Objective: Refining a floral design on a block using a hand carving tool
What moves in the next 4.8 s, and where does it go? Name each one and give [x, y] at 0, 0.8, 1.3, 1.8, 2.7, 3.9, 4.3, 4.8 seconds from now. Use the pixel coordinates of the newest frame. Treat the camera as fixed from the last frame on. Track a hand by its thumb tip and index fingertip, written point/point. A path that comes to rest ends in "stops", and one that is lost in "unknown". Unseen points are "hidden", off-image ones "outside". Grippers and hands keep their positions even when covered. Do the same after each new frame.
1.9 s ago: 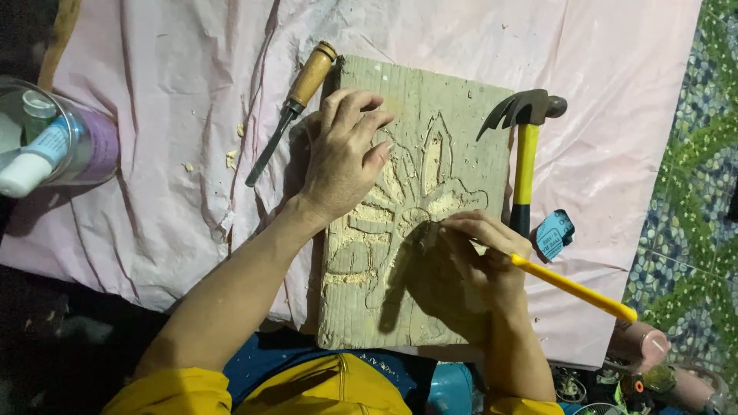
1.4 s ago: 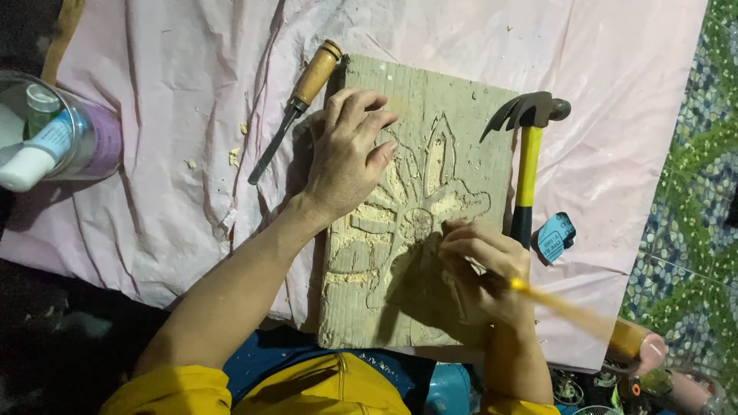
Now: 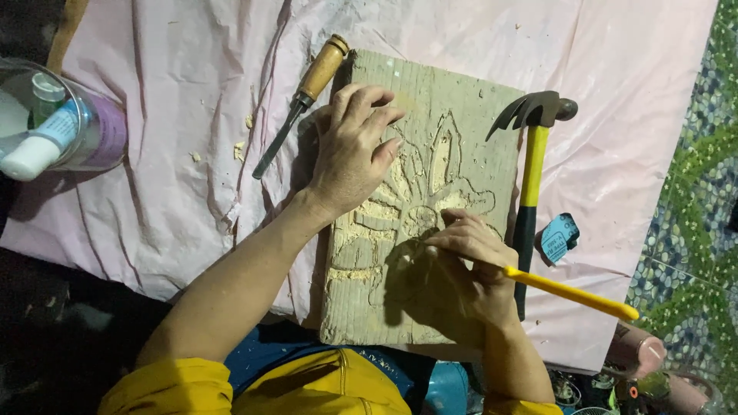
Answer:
yellow-handled carving knife: [527, 279] [545, 266] [524, 265] [512, 290] [512, 274] [531, 256] [540, 261] [546, 263]
right hand: [427, 246]/[428, 247] [453, 234]/[450, 235] [427, 235]/[427, 233] [419, 249]/[417, 248] [429, 228]/[428, 223] [441, 217]/[441, 214] [453, 215]/[449, 215] [451, 222]/[452, 223]

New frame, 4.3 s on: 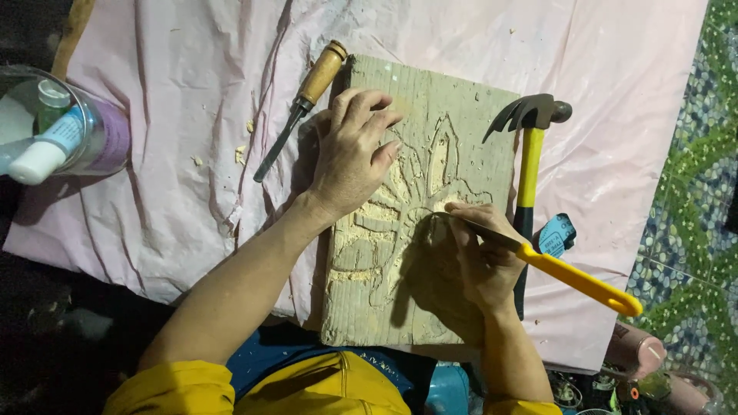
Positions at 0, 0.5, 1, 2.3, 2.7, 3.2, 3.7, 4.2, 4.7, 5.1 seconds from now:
yellow-handled carving knife: [537, 259] [543, 261] [536, 273] [494, 321] [522, 283] [531, 281] [545, 284] [506, 289] [528, 277] [504, 276]
right hand: [451, 216]/[448, 215] [450, 222]/[451, 223] [448, 224]/[448, 226] [437, 251]/[433, 260] [427, 245]/[425, 242] [435, 243]/[437, 243] [461, 234]/[458, 235] [417, 239]/[420, 240] [428, 244]/[429, 244] [424, 232]/[425, 226]

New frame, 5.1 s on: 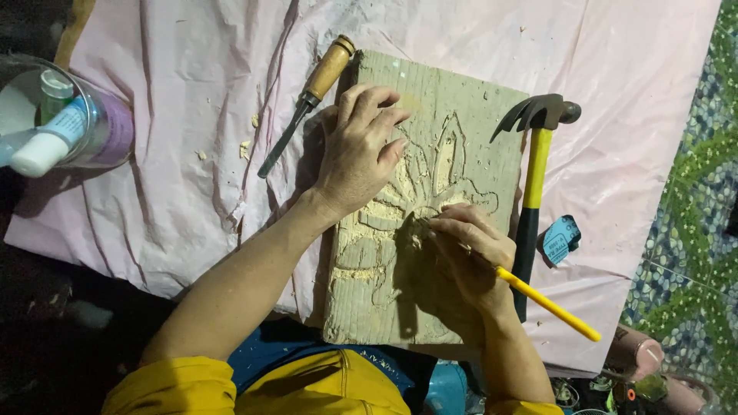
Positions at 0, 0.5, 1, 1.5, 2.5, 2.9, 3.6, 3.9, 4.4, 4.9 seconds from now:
yellow-handled carving knife: [510, 278] [509, 278] [507, 284] [511, 282] [544, 274] [536, 290] [526, 285] [545, 284] [525, 280] [513, 278]
right hand: [429, 232]/[430, 226] [436, 227]/[435, 223] [436, 227]/[435, 221] [439, 227]/[436, 219] [455, 221]/[452, 220] [449, 231]/[449, 232] [434, 240]/[431, 243] [451, 229]/[449, 233] [428, 240]/[428, 238] [425, 235]/[423, 231]

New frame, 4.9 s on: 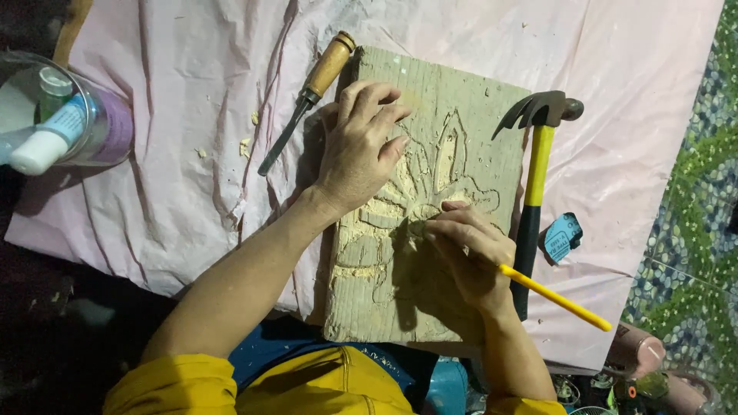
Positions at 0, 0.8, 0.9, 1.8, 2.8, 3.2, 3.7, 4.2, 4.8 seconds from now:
yellow-handled carving knife: [515, 276] [512, 283] [530, 281] [482, 321] [496, 351] [511, 340] [497, 325] [490, 339] [528, 320]
left hand: [405, 138]/[407, 116] [406, 138]/[408, 116] [405, 136]/[409, 115] [378, 254]/[372, 247] [379, 254]/[375, 252] stops
right hand: [427, 232]/[424, 228] [429, 243]/[421, 238] [438, 251]/[429, 250] [433, 275]/[424, 266] [422, 293]/[426, 283] [424, 312]/[417, 306] [442, 270]/[431, 265] [426, 283]/[420, 279] [451, 267]/[449, 259]

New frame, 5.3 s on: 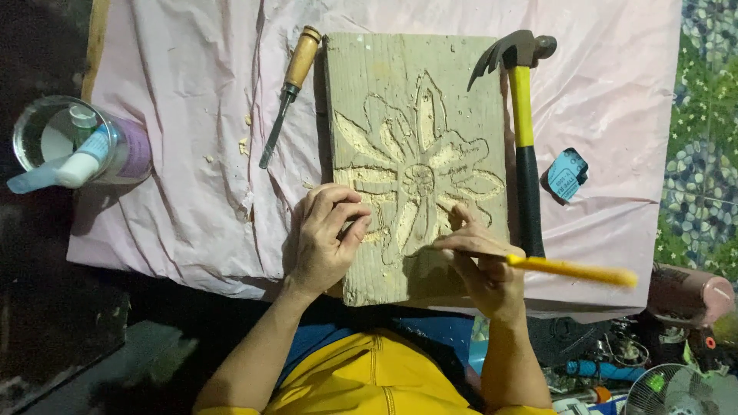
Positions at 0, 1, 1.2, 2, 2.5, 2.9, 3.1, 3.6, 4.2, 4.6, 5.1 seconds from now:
yellow-handled carving knife: [525, 263] [529, 266] [557, 264] [539, 276] [536, 284] [539, 289] [525, 288] [546, 290] [589, 283] [545, 256] [578, 242]
right hand: [439, 243]/[432, 244] [455, 221]/[449, 220] [460, 225]/[455, 226] [458, 236]/[453, 231] [451, 247]/[445, 244] [460, 254]/[448, 254] [456, 244]/[445, 244] [461, 258]/[450, 260] [499, 249]/[486, 246] [471, 230]/[460, 227] [484, 234]/[479, 234]

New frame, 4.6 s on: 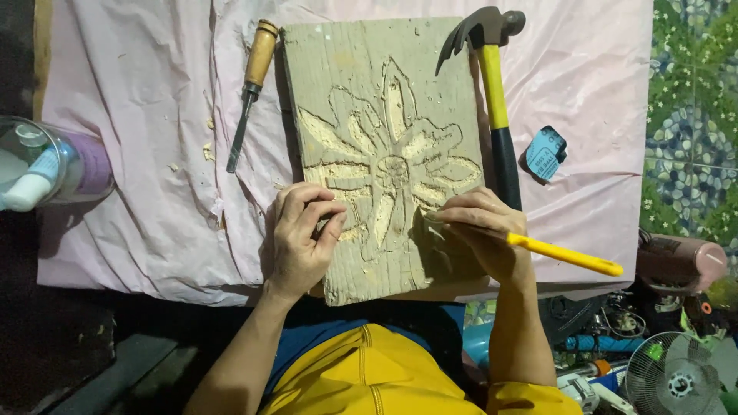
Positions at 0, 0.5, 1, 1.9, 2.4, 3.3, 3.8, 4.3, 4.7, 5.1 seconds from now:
yellow-handled carving knife: [524, 242] [556, 224] [520, 241] [530, 241] [513, 243] [525, 259] [545, 260] [552, 250] [568, 243] [578, 248]
right hand: [448, 221]/[436, 219] [463, 223]/[459, 224] [443, 222]/[435, 216] [448, 220]/[438, 220] [436, 220]/[429, 218] [455, 234]/[446, 233] [465, 228]/[454, 230] [471, 224]/[462, 231] [483, 218]/[473, 219] [493, 213]/[483, 215]

